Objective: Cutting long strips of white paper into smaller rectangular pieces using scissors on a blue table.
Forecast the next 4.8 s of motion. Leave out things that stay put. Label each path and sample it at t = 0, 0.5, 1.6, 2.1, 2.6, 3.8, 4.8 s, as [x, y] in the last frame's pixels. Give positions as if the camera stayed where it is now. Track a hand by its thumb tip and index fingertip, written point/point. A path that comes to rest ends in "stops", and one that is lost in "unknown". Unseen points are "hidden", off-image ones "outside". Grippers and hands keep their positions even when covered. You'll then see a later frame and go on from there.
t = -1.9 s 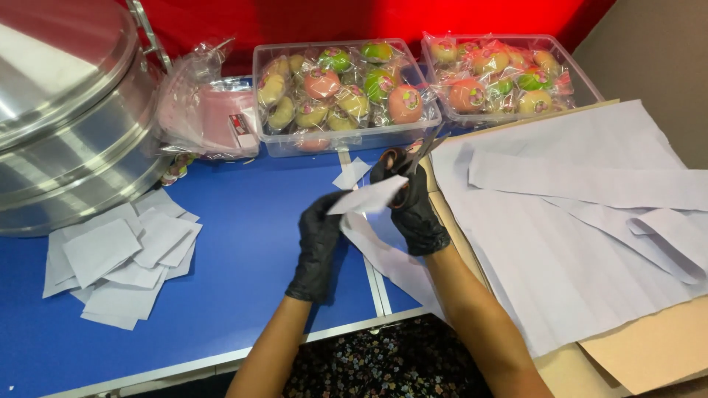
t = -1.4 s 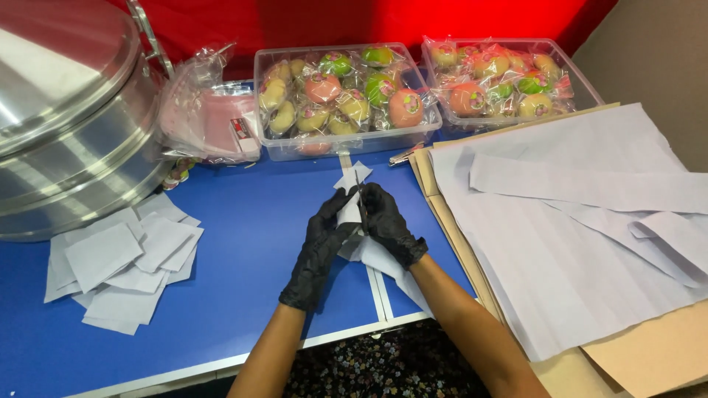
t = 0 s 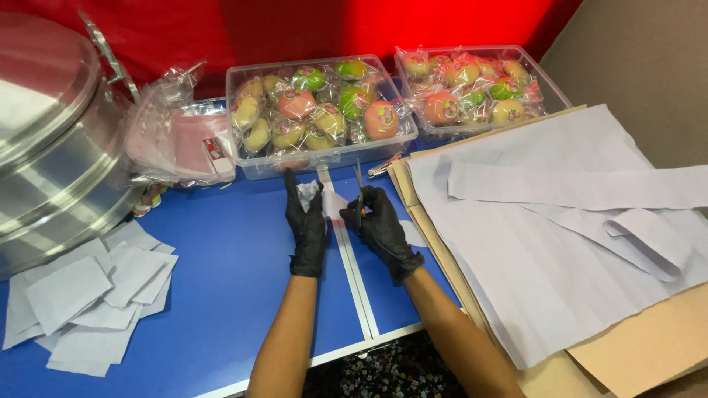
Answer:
small scissors with orange and black handles: [361, 193] [359, 187] [361, 204] [346, 202] [367, 186] [396, 191] [399, 159]
white paper offcut: [335, 206] [330, 203] [334, 203] [328, 204] hidden hidden [347, 218]
left hand: [323, 185]/[295, 164] [340, 199]/[327, 181] [324, 213]/[324, 198] [305, 203]/[309, 193] [354, 199]/[344, 177] [367, 215]/[367, 196] [345, 203]/[357, 196]
right hand: [339, 210]/[358, 196] [323, 203]/[340, 195] [321, 204]/[337, 189] [322, 205]/[347, 182] [342, 193]/[350, 185] [347, 191]/[371, 176] [396, 174]/[405, 154]

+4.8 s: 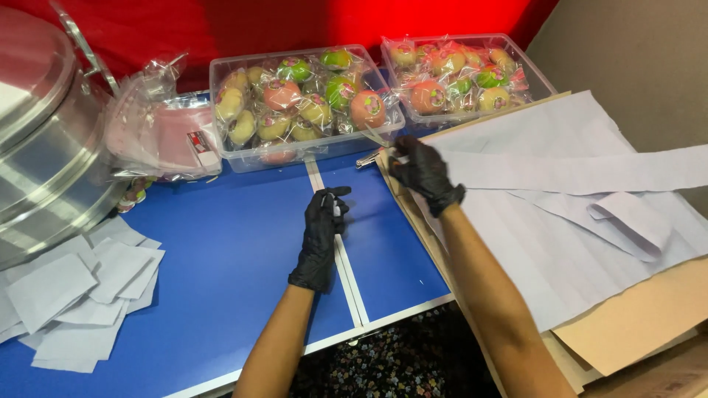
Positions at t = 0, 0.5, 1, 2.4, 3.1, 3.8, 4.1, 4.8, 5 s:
small scissors with orange and black handles: [387, 148] [455, 158] [432, 129] [337, 215] [399, 157] [317, 176] [330, 196] [359, 186] [331, 219]
white paper offcut: [336, 208] hidden hidden [494, 226] stops
long white paper strip: [581, 174] [593, 172] [516, 148] [284, 272] [309, 256] [276, 154] [278, 154] [260, 142] [253, 140]
left hand: [334, 193]/[346, 186] [455, 212]/[448, 177] [398, 190]/[385, 157] [254, 233]/[240, 216] [282, 280]/[279, 259] [278, 201]/[270, 203] [303, 217]/[264, 172] [311, 219]/[311, 218] [289, 190]/[300, 177]
right hand: [384, 164]/[392, 143] [456, 162]/[465, 147] [430, 142]/[432, 117] [347, 221]/[342, 204] [411, 168]/[412, 146] [310, 198]/[322, 173] [306, 210]/[320, 191] [336, 208]/[346, 183] [322, 235]/[332, 212]

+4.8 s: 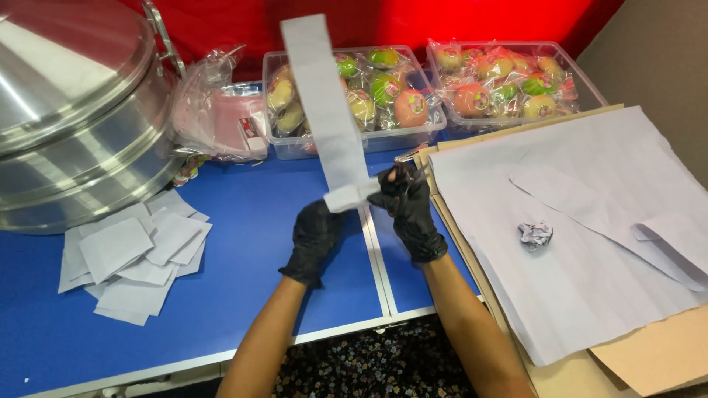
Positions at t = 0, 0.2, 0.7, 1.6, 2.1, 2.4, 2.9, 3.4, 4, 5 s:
small scissors with orange and black handles: [400, 180] [372, 208] [358, 243] [351, 122] [360, 230] [360, 227] [363, 184] [359, 182] [349, 185] [364, 170]
left hand: [350, 208]/[349, 207] [330, 179]/[342, 168] [316, 232]/[346, 210] [327, 225]/[347, 218] [324, 218]/[345, 207] [326, 218]/[343, 205] [336, 222]/[334, 214] [326, 203]/[321, 208] [323, 212]/[310, 212] [340, 203]/[318, 177]
right hand: [377, 199]/[388, 176] [362, 223]/[372, 202] [362, 248]/[352, 224] [355, 135]/[368, 117] [367, 242]/[353, 213] [363, 235]/[353, 208] [358, 192]/[367, 177] [347, 196]/[358, 175] [343, 206]/[358, 177] [359, 186]/[376, 166]

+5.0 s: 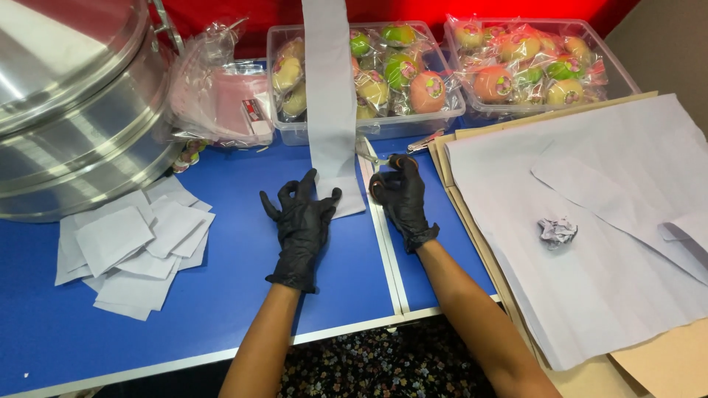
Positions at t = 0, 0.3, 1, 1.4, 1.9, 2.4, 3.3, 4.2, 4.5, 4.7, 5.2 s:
small scissors with orange and black handles: [376, 161] [347, 166] [348, 226] [361, 209] [343, 231] [356, 217] [378, 180] [390, 167] [384, 165] [333, 204] [327, 219]
long white paper strip: [332, 107] [329, 107] [329, 105] [334, 100] [331, 101] [331, 101] [332, 108] [327, 108] [316, 105] stops
left hand: [350, 197]/[327, 168] [347, 204]/[318, 167] [329, 209]/[334, 203] [333, 204]/[336, 200] [341, 199]/[349, 196] [330, 202]/[333, 193] [326, 191]/[312, 177] [353, 175]/[336, 184] [298, 163]/[295, 168] [276, 175]/[287, 177] [284, 174]/[297, 178]
right hand: [370, 178]/[388, 157] [342, 187]/[356, 163] [357, 216]/[349, 201] [358, 206]/[360, 199] [346, 214]/[348, 205] [350, 213]/[363, 196] [359, 186]/[378, 178] [362, 171]/[382, 157] [360, 173]/[361, 167] [327, 227]/[320, 214] [328, 241]/[317, 255]

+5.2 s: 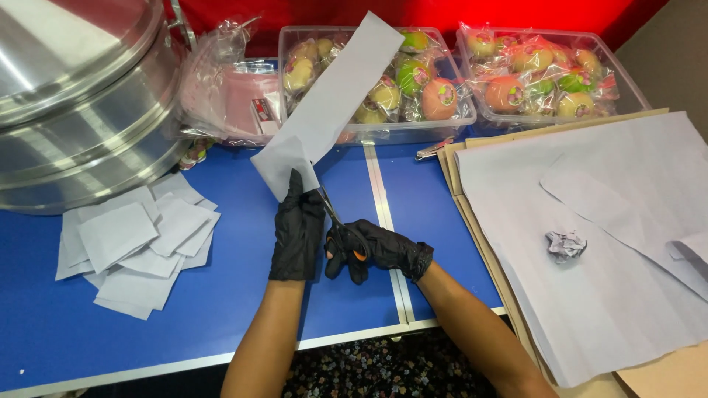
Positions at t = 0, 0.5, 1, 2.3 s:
left hand: [293, 174]/[305, 178] [296, 180]/[316, 184] [295, 178]/[321, 185] [318, 173]/[318, 168]
right hand: [337, 244]/[325, 257] [344, 240]/[332, 253] [342, 247]/[331, 266] [343, 228]/[327, 237]

